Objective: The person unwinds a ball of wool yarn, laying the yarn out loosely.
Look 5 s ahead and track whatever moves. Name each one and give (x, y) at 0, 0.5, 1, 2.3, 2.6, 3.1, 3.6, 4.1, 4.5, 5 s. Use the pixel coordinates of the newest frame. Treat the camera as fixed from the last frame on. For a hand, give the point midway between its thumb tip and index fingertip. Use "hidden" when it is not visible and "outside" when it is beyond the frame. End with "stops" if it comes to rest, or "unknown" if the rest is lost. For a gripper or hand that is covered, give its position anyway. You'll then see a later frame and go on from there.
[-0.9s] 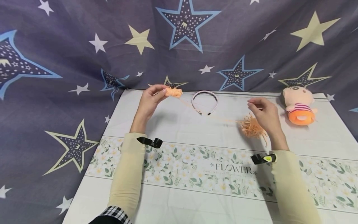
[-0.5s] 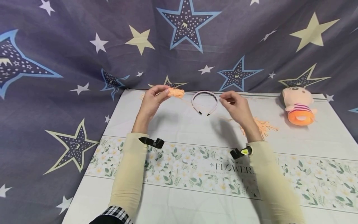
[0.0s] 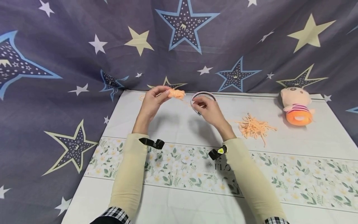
orange ball of wool yarn: (177, 94) (177, 95) (176, 95) (170, 93) (168, 93) (165, 92) (164, 91) (165, 91) (167, 92) (171, 93)
left hand: (167, 91) (168, 91) (166, 92) (161, 90) (159, 90) (156, 89) (154, 89) (155, 89) (158, 89) (162, 90)
right hand: (189, 103) (182, 108) (197, 98) (245, 97) (258, 98) (278, 102) (290, 106) (278, 115) (267, 120) (258, 110)

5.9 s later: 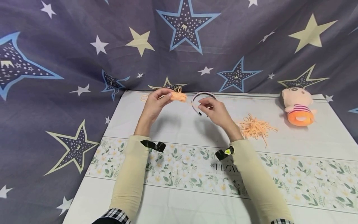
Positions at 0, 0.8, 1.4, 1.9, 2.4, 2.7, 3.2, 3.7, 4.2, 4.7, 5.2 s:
orange ball of wool yarn: (178, 96) (179, 99) (178, 97) (177, 93) (178, 93) (176, 93) (176, 94) (174, 93) (174, 93) (172, 94) (169, 94)
right hand: (196, 104) (203, 97) (212, 93) (217, 95) (218, 94) (220, 94) (221, 96) (221, 97) (222, 98) (227, 99) (245, 97)

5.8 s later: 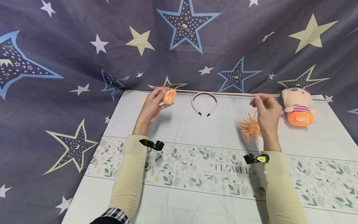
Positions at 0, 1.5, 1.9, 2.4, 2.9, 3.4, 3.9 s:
orange ball of wool yarn: (169, 96) (161, 93) (163, 93) (166, 93) (170, 94) (174, 94) (176, 95)
left hand: (165, 90) (156, 88) (158, 88) (160, 88) (164, 89) (168, 89) (171, 90)
right hand: (250, 96) (291, 108) (273, 120) (264, 114) (227, 103) (193, 108) (178, 111)

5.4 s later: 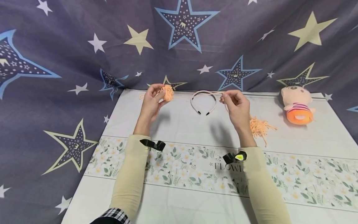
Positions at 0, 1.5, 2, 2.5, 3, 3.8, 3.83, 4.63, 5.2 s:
orange ball of wool yarn: (168, 93) (163, 93) (161, 92) (159, 92) (160, 91) (162, 91) (162, 91) (166, 92) (168, 92)
left hand: (161, 89) (156, 88) (155, 88) (153, 87) (153, 87) (155, 86) (156, 86) (160, 88) (162, 87)
right hand: (220, 95) (281, 91) (306, 96) (316, 101) (291, 113) (275, 111) (274, 110) (221, 98) (189, 99)

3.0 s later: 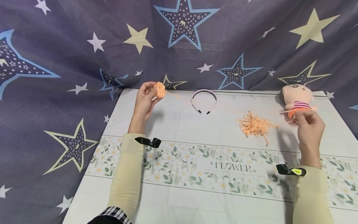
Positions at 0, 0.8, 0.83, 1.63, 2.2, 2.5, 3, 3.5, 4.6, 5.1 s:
orange ball of wool yarn: (160, 90) (162, 90) (162, 90) (166, 91) (168, 91) (170, 91) (169, 92) (168, 92) (164, 91) (163, 91)
left hand: (153, 86) (155, 85) (156, 86) (160, 87) (162, 87) (163, 87) (163, 88) (161, 87) (157, 86) (157, 87)
right hand: (293, 112) (276, 109) (275, 109) (221, 97) (189, 98) (179, 100) (188, 92) (201, 88) (252, 82) (276, 83)

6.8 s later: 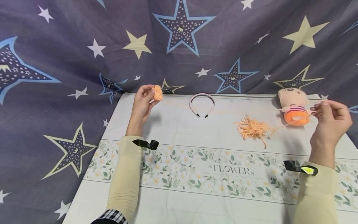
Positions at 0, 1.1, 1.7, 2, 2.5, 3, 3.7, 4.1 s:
orange ball of wool yarn: (158, 93) (160, 92) (165, 92) stops
left hand: (151, 88) (153, 87) (158, 88) stops
right hand: (318, 101) (265, 116) (217, 103) (194, 104) (175, 110) (184, 101) (211, 90) (223, 93)

